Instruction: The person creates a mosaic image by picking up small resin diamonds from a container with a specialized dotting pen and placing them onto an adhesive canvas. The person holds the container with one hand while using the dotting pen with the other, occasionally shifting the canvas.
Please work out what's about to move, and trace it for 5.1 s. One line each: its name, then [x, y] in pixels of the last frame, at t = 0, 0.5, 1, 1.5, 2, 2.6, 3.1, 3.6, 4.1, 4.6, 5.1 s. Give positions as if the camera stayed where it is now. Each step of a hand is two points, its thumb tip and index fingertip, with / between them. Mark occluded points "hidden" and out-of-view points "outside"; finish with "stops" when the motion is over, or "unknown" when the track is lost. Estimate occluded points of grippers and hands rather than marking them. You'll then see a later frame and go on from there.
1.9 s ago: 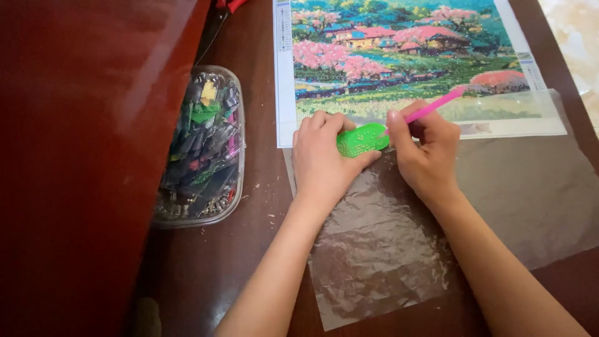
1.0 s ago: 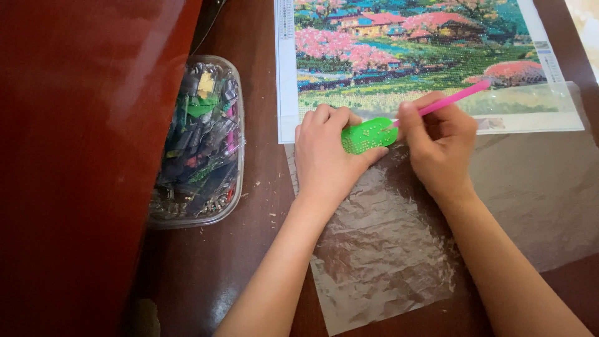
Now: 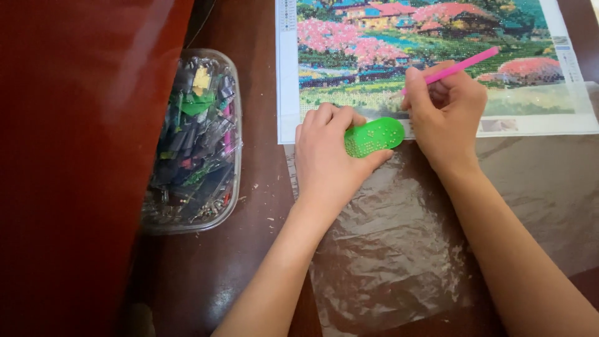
pink dotting pen: [447, 72] [442, 73] [474, 68] [472, 68] [473, 67] [476, 66] [437, 77] [418, 82] [451, 67] [436, 68] [433, 69]
left hand: [387, 153]/[361, 131] [386, 153]/[361, 130] [346, 167]/[374, 129] [410, 133]/[310, 112] [374, 153]/[326, 93] [388, 163]/[347, 111] [372, 149]/[372, 112] [370, 146]/[370, 113] [376, 152]/[370, 116] stops
right hand: [412, 75]/[413, 86] [406, 77]/[407, 88] [447, 56]/[433, 74] [446, 56]/[432, 76] [448, 55]/[434, 73] [446, 54]/[433, 74] [402, 74]/[399, 101] [387, 86]/[394, 112] [415, 63]/[409, 83] [400, 66]/[400, 80] [397, 67]/[398, 82]

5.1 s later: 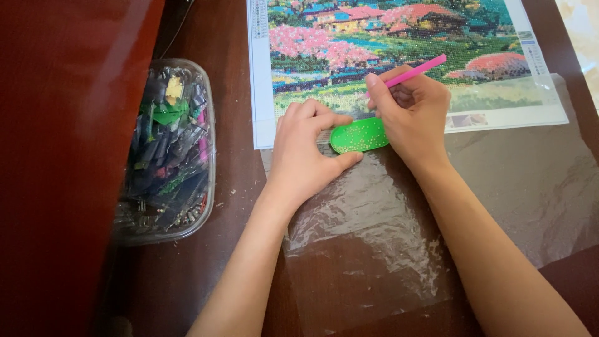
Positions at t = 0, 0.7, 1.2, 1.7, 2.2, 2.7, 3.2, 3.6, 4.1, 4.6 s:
pink dotting pen: [404, 77] [402, 87] [392, 91] [391, 90] [389, 92] [415, 75] [406, 78] [403, 81] [426, 76] [429, 74]
right hand: [371, 76]/[373, 90] [365, 92]/[371, 114] [360, 97]/[369, 116] [360, 96]/[369, 116] [360, 97]/[369, 117] [381, 81]/[384, 81] [374, 84]/[375, 86] [371, 87]/[371, 89] [392, 74]/[392, 72] [400, 72]/[398, 68]

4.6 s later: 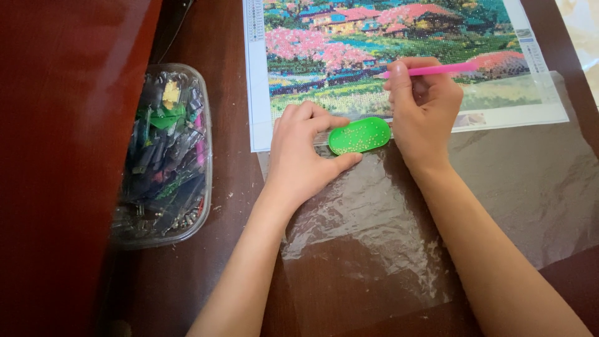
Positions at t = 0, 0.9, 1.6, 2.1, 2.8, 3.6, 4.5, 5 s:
pink dotting pen: [426, 71] [420, 70] [414, 72] [411, 86] [432, 82] [427, 71] [412, 88] [433, 73]
right hand: [396, 69]/[394, 66] [389, 74]/[386, 82] [385, 76]/[382, 79] [382, 86]/[384, 107] [392, 85]/[394, 100] [399, 74]/[395, 79] [377, 96]/[386, 114] [405, 70]/[399, 82]

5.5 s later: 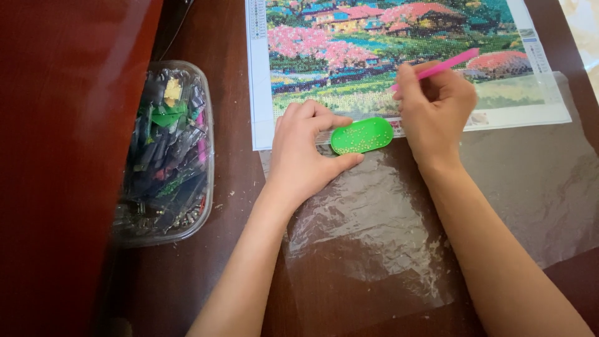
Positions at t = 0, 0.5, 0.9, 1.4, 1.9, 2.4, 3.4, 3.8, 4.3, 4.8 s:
pink dotting pen: [432, 70] [409, 92] [403, 96] [458, 73] [480, 72] [470, 71] [448, 70] [447, 69] [507, 75] [462, 70]
right hand: [406, 69]/[399, 75] [371, 97]/[381, 122] [370, 104]/[378, 120] [425, 71]/[419, 84] [448, 61]/[443, 72] [439, 61]/[431, 74] [420, 68]/[414, 78] [418, 68]/[411, 77] [488, 57]/[475, 68] [428, 68]/[421, 80]

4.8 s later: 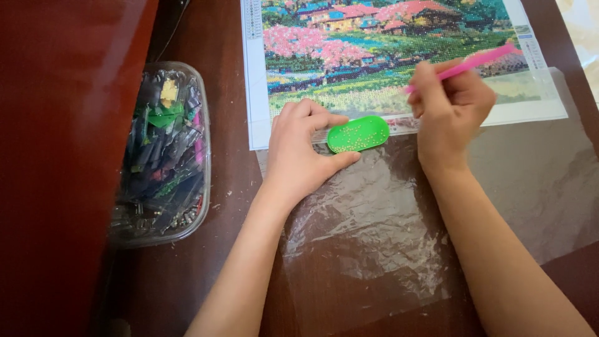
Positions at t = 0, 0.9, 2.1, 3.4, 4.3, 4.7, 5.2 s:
pink dotting pen: [459, 68] [423, 84] [475, 61] [478, 66] [411, 89] [474, 64] [448, 63]
right hand: [425, 67]/[418, 79] [387, 86]/[390, 99] [443, 54]/[438, 67] [443, 58]/[434, 73] [379, 91]/[385, 107] [442, 57]/[436, 72] [419, 62]/[416, 72]

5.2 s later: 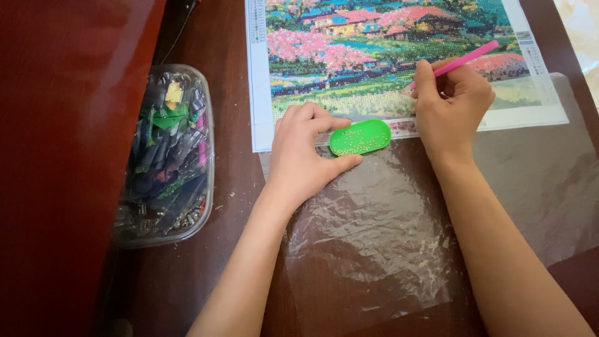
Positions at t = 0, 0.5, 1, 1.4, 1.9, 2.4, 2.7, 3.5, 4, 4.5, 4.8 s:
pink dotting pen: [452, 66] [447, 66] [449, 65] [424, 89] [416, 91] [478, 67] [469, 68] [438, 85] [404, 104] [465, 75] [472, 69]
right hand: [423, 65]/[419, 74] [417, 67]/[415, 77] [420, 67]/[417, 75] [388, 96]/[397, 119] [383, 100]/[393, 118] [447, 60]/[440, 80] [440, 65]/[433, 80] [408, 92]/[400, 95] [369, 108]/[374, 122] [428, 73]/[421, 83] [440, 64]/[434, 78]

